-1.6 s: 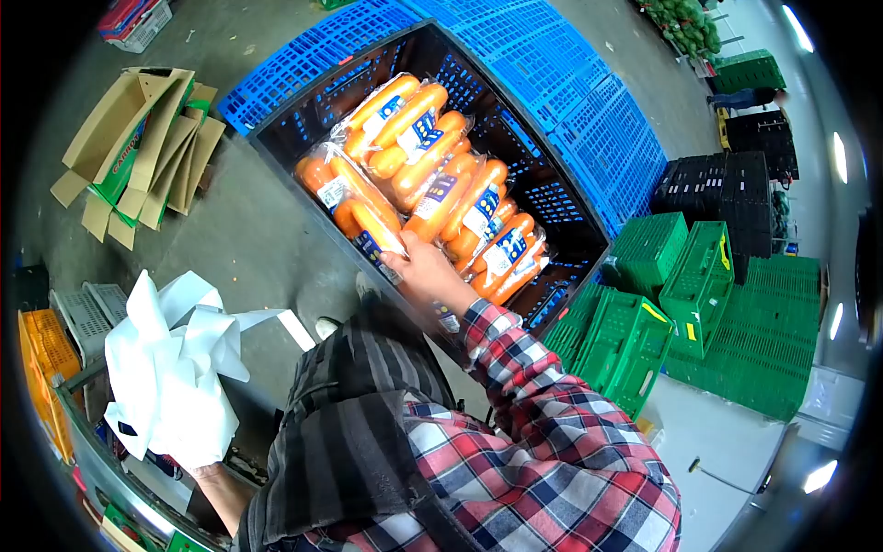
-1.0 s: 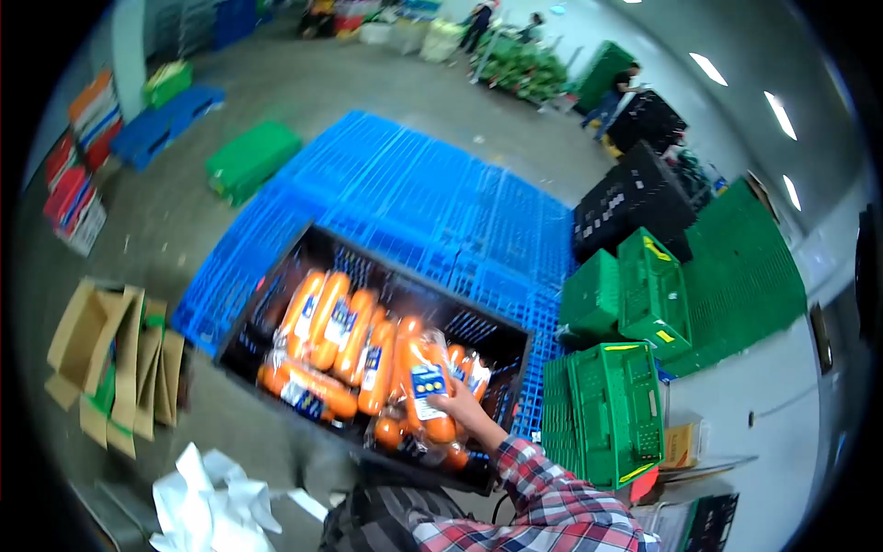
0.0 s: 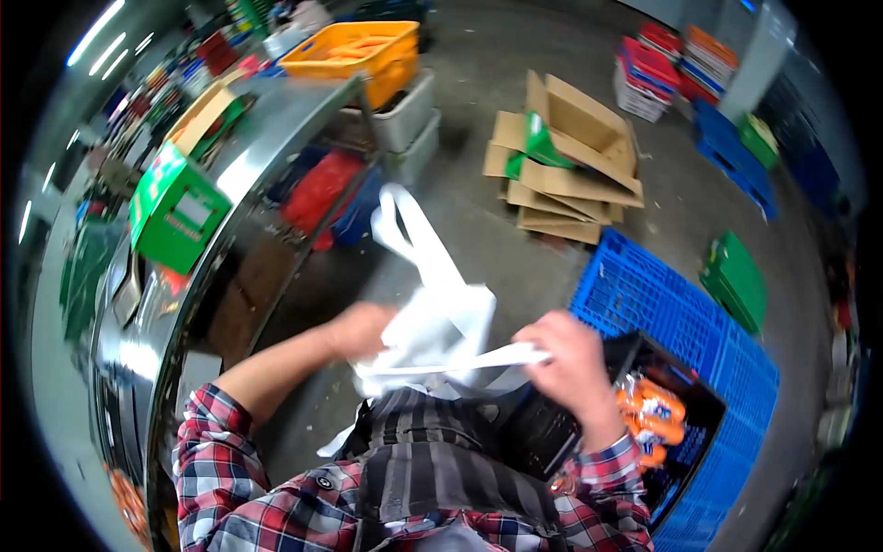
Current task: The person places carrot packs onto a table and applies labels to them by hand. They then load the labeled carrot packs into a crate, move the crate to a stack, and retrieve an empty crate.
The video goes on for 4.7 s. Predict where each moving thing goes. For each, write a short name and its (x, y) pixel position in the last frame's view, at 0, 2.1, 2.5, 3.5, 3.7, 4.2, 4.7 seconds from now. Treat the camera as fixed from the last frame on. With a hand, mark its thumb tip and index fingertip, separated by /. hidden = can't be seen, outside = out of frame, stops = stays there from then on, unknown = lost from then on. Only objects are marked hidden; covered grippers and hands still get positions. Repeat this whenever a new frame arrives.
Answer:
bundle of white label backing strips: (435, 324) hidden (325, 202) hidden hidden hidden hidden
white sheet of green stickers: hidden hidden hidden (113, 459) (113, 459) (113, 459) (115, 441)

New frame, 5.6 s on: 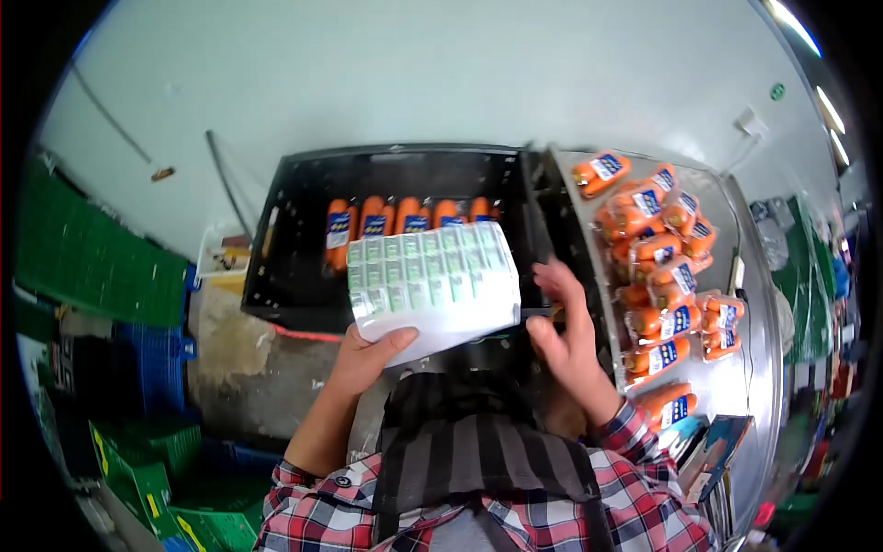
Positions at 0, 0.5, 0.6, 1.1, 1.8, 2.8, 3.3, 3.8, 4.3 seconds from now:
white sheet of green stickers: (433, 290) (307, 324) (310, 329) (330, 312) (287, 287) (285, 296) (307, 269) (331, 263) (353, 272)
left hand: (409, 334)/(412, 312) (284, 356)/(257, 319) (286, 356)/(273, 326) (283, 298)/(280, 305) (252, 268)/(248, 274) (257, 275)/(257, 275) (286, 241)/(286, 246) (330, 223)/(327, 234) (342, 232)/(338, 242)
right hand: (528, 322)/(550, 269) (338, 324)/(334, 299) (342, 316)/(342, 301) (347, 250)/(345, 243) (340, 217)/(345, 222) (385, 218)/(401, 205) (410, 210)/(415, 189) (347, 232)/(352, 227) (446, 217)/(466, 217)

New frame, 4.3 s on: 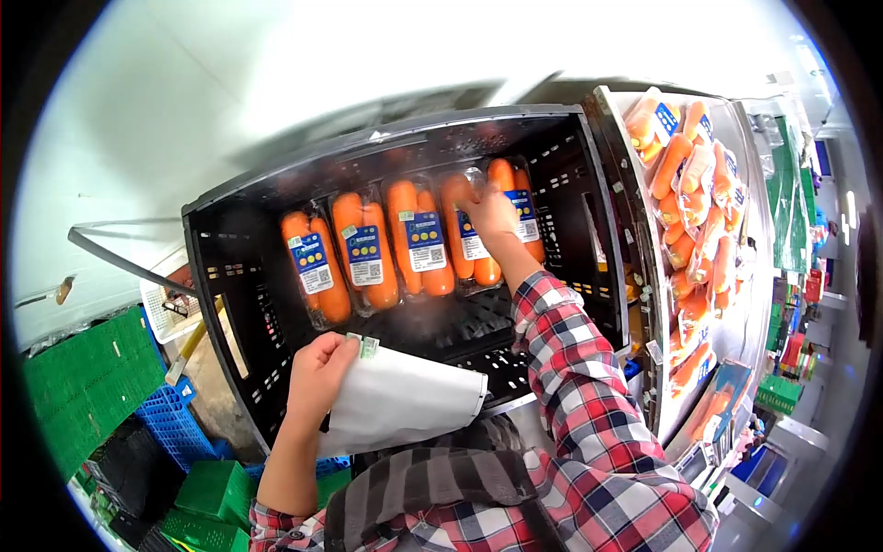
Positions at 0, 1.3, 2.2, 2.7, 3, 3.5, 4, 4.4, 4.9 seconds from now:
white sheet of green stickers: (402, 395) (612, 401) (697, 327) (707, 346) (688, 396) (693, 373) (710, 349) stops
clear pack of carrots: hidden (702, 362) (702, 362) (702, 362) (702, 362) (702, 362) (706, 344) (708, 341) (695, 316)
clear pack of carrots: hidden (718, 274) (718, 274) (718, 274) (718, 274) (718, 274) (720, 288) (734, 291) (666, 259)
left hand: (354, 343)/(355, 357) (659, 359)/(640, 377) (716, 283)/(709, 301) (747, 315)/(745, 321) (742, 383)/(740, 382) (749, 328)/(758, 308) (727, 295)/(718, 280) (743, 302)/(733, 284) (675, 291)/(658, 262)
right hand: (463, 204)/(487, 196) (712, 375)/(705, 377) (747, 262)/(743, 264) (741, 373)/(723, 351) (702, 400)/(694, 393) (687, 378)/(682, 376) (709, 365)/(699, 353) (709, 360)/(705, 348) (714, 359)/(709, 331)

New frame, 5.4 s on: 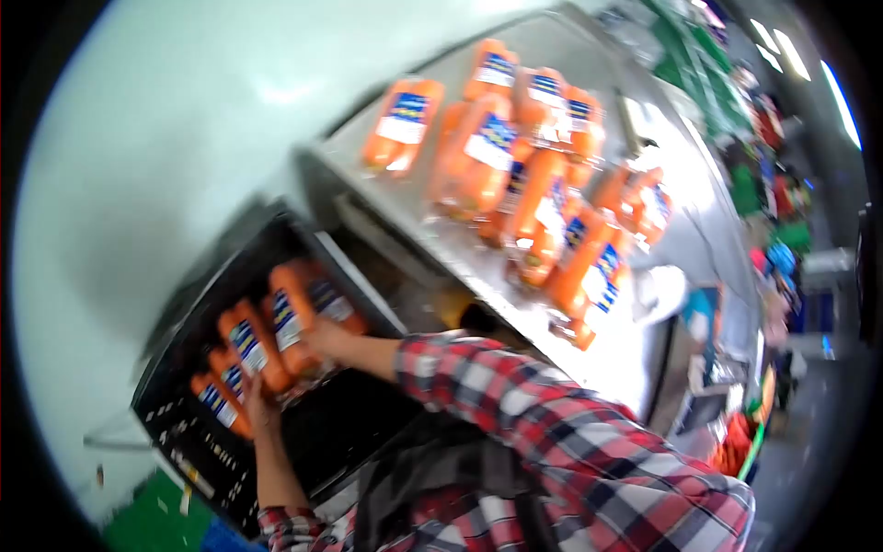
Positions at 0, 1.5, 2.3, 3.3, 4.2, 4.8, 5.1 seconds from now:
white sheet of green stickers: (658, 294) (663, 296) (638, 293) (542, 296) (517, 334) (503, 331) (485, 326)
clear pack of carrots: (294, 320) (300, 301) stops
clear pack of carrots: (586, 262) (606, 266) (594, 265) stops
left hand: (261, 375)/(255, 363) (619, 301)/(619, 270) (648, 296)/(645, 256) (505, 318)/(505, 260) (484, 312)/(469, 312) (504, 296)/(500, 293) (477, 293)/(475, 294)
right hand: (303, 342)/(302, 332) (655, 279)/(670, 257) (721, 297)/(724, 265) (631, 316)/(641, 262) (614, 344)/(600, 330) (567, 346)/(569, 337) (630, 260)/(625, 267)

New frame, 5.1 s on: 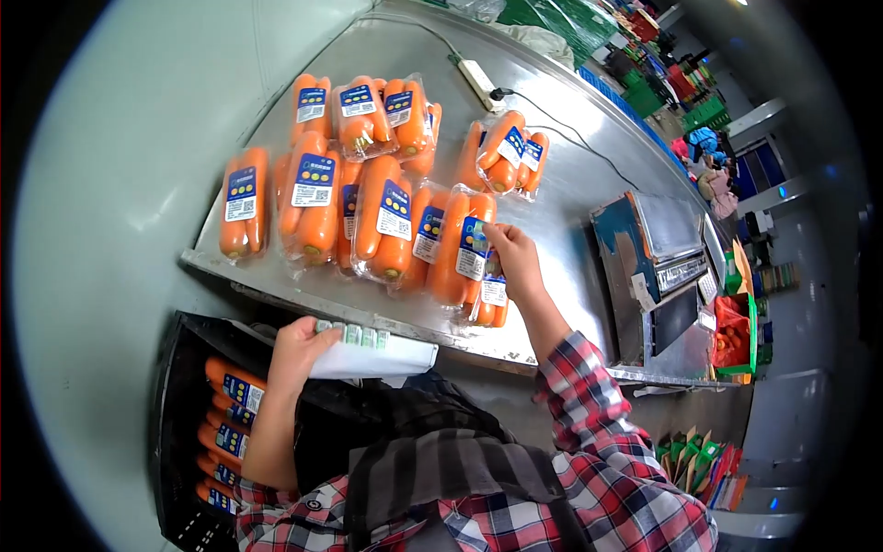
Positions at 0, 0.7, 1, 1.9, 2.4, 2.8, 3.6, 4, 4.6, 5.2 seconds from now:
white sheet of green stickers: (373, 352) (374, 385) (356, 375) (343, 337) (350, 342) (372, 353) (368, 384) (378, 374) (394, 334) (379, 365)
left hand: (338, 331)/(340, 331) (328, 365)/(328, 365) (282, 357)/(283, 358) (245, 316)/(245, 326) (234, 336)/(244, 349) (241, 351)/(250, 357) (253, 345)/(259, 355) (270, 329)/(279, 335) (281, 306)/(296, 308) (277, 310)/(316, 322)
right hand: (483, 229)/(483, 237) (404, 173)/(411, 181) (366, 156)/(382, 154) (272, 307)/(268, 299) (226, 182)/(236, 182) (240, 157)/(259, 151) (325, 65)/(341, 53) (345, 88)/(348, 77) (295, 290)/(285, 275) (390, 83)/(402, 88)

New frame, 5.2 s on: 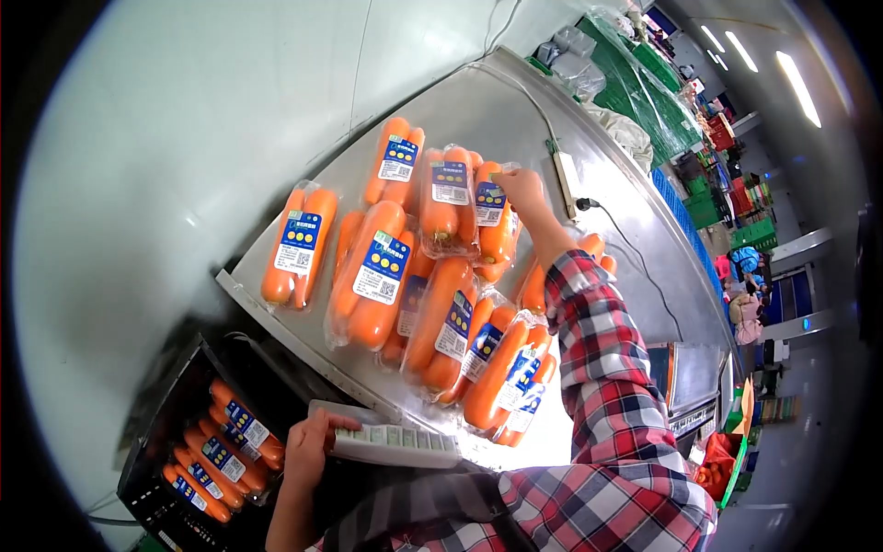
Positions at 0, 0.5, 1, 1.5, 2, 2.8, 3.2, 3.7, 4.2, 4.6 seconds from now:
white sheet of green stickers: (386, 439) (383, 446) (422, 456) (456, 465) (579, 446) stops
clear pack of carrots: (373, 275) (373, 275) (373, 275) (373, 275) (373, 275) (395, 282) (287, 384) (247, 545) (248, 539) (254, 534)
clear pack of carrots: (505, 373) (505, 373) (505, 373) (505, 373) (505, 373) (500, 365) (491, 369) (229, 537) (291, 505) (293, 502)
left hand: (317, 408)/(352, 425) (309, 416)/(346, 438) (341, 422)/(377, 450) (430, 457)/(444, 461) (357, 298)/(350, 271) (402, 272)/(378, 242) (295, 405)/(263, 351) (260, 548)/(257, 521) (222, 511)/(220, 510) (256, 295)/(239, 275)
right hand: (491, 175)/(500, 182) (552, 175)/(564, 177) (600, 255)/(607, 259) (529, 473)/(511, 444) (614, 431)/(620, 418) (535, 360)/(529, 360) (502, 350)/(504, 337) outside/(219, 522) (287, 522)/(271, 510) (469, 368)/(468, 370)

